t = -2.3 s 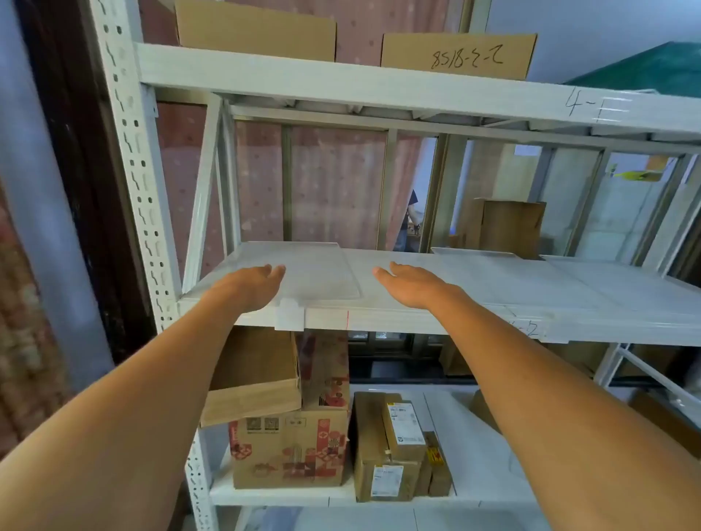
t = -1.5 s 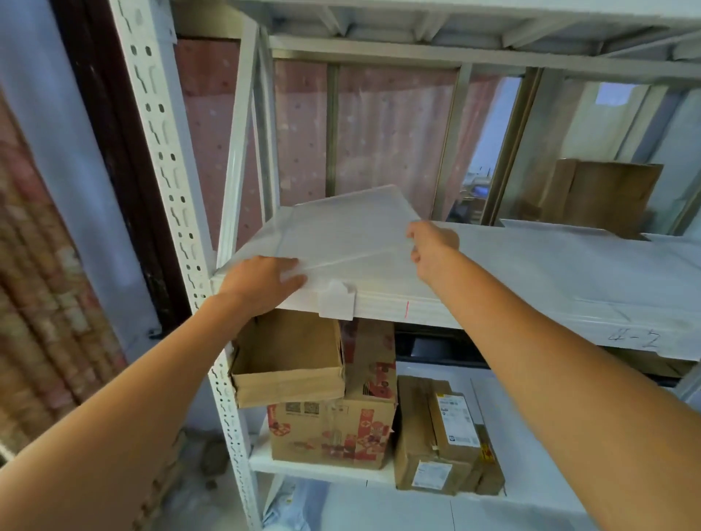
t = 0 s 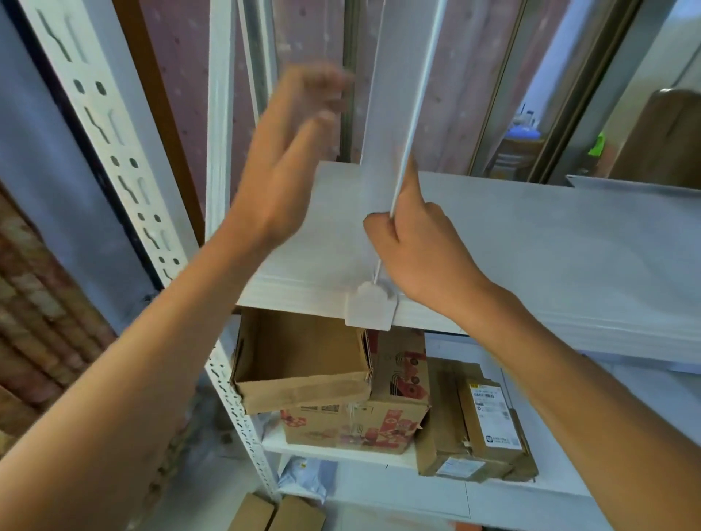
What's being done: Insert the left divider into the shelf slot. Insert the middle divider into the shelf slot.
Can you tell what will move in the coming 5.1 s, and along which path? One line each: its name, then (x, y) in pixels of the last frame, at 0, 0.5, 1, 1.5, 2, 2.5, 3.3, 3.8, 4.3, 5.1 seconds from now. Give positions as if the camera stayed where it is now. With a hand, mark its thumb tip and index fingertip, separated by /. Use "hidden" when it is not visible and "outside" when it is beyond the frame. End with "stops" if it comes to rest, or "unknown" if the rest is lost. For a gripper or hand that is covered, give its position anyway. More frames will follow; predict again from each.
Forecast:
translucent plastic shelf divider: (396, 109) (396, 146) (400, 142) (395, 141) (377, 147) (307, 110) stops
translucent plastic shelf divider: (652, 241) (652, 241) (652, 241) (652, 241) (652, 241) (652, 241) (652, 241) (691, 230) outside outside
left hand: (339, 126)/(350, 95) outside/(446, 24) (419, 30)/outside (421, 43)/outside (433, 41)/outside outside outside outside outside outside
right hand: (375, 211)/(399, 139) (372, 220)/(400, 151) (361, 240)/(385, 166) (361, 243)/(396, 164) (364, 244)/(398, 167) (539, 250)/(524, 221) outside outside outside outside

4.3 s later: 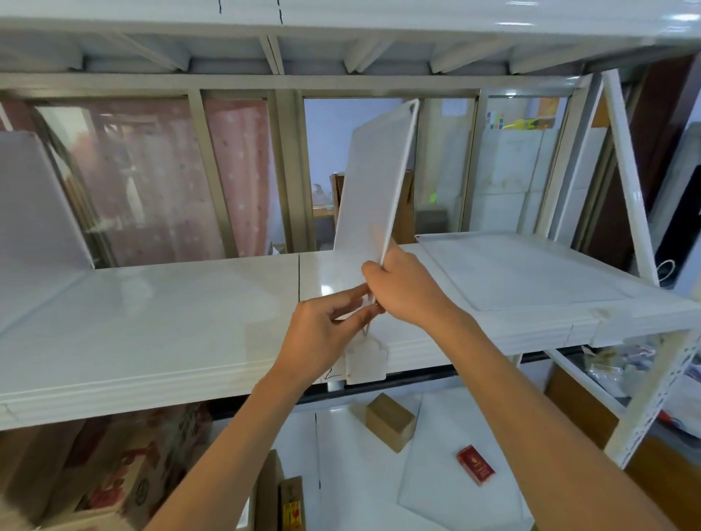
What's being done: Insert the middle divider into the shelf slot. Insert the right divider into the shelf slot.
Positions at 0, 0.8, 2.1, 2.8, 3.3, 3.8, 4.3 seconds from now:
translucent plastic shelf divider: (375, 197) (356, 213) (367, 210) (336, 229) stops
translucent plastic shelf divider: (515, 270) (515, 270) (515, 270) (515, 270) (501, 270) (562, 185) (555, 186)
left hand: (374, 309)/(373, 284) (376, 148)/(355, 96) (379, 175)/(385, 124) (529, 284)/(525, 271) (539, 300)/(529, 291) (636, 277)/(632, 254) (631, 276)/(623, 251)
right hand: (368, 259)/(371, 231) (357, 272)/(359, 236) (355, 290)/(363, 262) (581, 264)/(594, 257) (615, 266)/(614, 272) (630, 231)/(630, 196) (626, 225)/(622, 196)

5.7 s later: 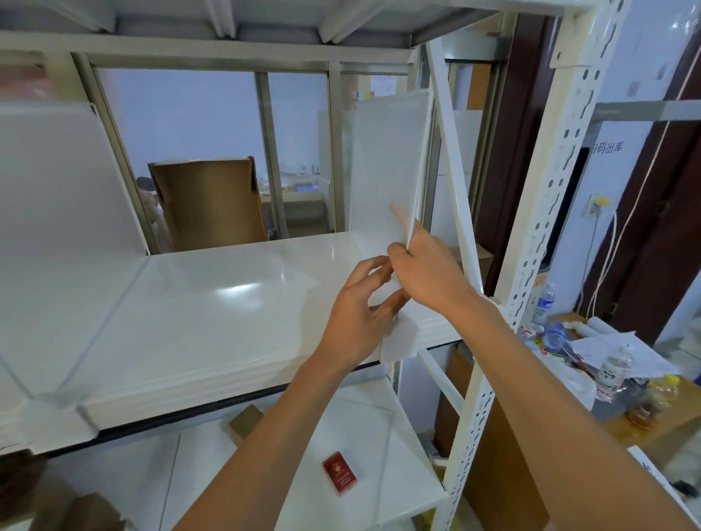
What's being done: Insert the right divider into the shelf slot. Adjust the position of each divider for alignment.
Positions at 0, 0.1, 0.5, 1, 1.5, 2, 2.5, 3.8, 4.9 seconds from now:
translucent plastic shelf divider: (389, 181) (388, 176) (381, 168) (387, 170) (402, 201) (397, 197) (401, 193) (383, 199) (352, 201)
left hand: (403, 291)/(403, 263) (401, 288)/(402, 260) (399, 280)/(400, 249) (393, 284)/(400, 254) (450, 127)/(431, 78) (438, 152)/(430, 70) (437, 154)/(429, 67) (427, 171)/(406, 97) (288, 367)/(292, 308)
right hand: (392, 238)/(394, 201) (393, 232)/(393, 193) (391, 223)/(390, 188) (397, 240)/(391, 254) (404, 267)/(397, 236) (400, 269)/(394, 244) (401, 269)/(396, 272) (390, 306)/(393, 305) (370, 364)/(376, 315)

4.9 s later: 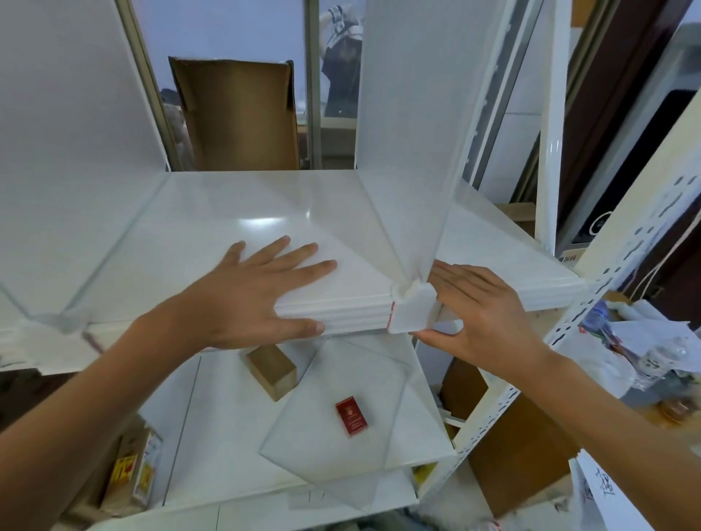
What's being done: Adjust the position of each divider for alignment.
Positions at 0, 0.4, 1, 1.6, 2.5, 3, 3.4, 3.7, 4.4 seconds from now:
translucent plastic shelf divider: (71, 148) (71, 148) (71, 148) (171, 116) (200, 144) stops
translucent plastic shelf divider: (418, 126) (454, 133) (454, 133) (454, 133) hidden hidden hidden hidden hidden
left hand: (323, 320)/(332, 253) (302, 331)/(309, 274) outside outside outside outside outside outside outside
right hand: (414, 328)/(428, 274) (409, 330)/(440, 279) (97, 380)/(104, 312) (88, 360)/(102, 304) outside outside outside outside outside

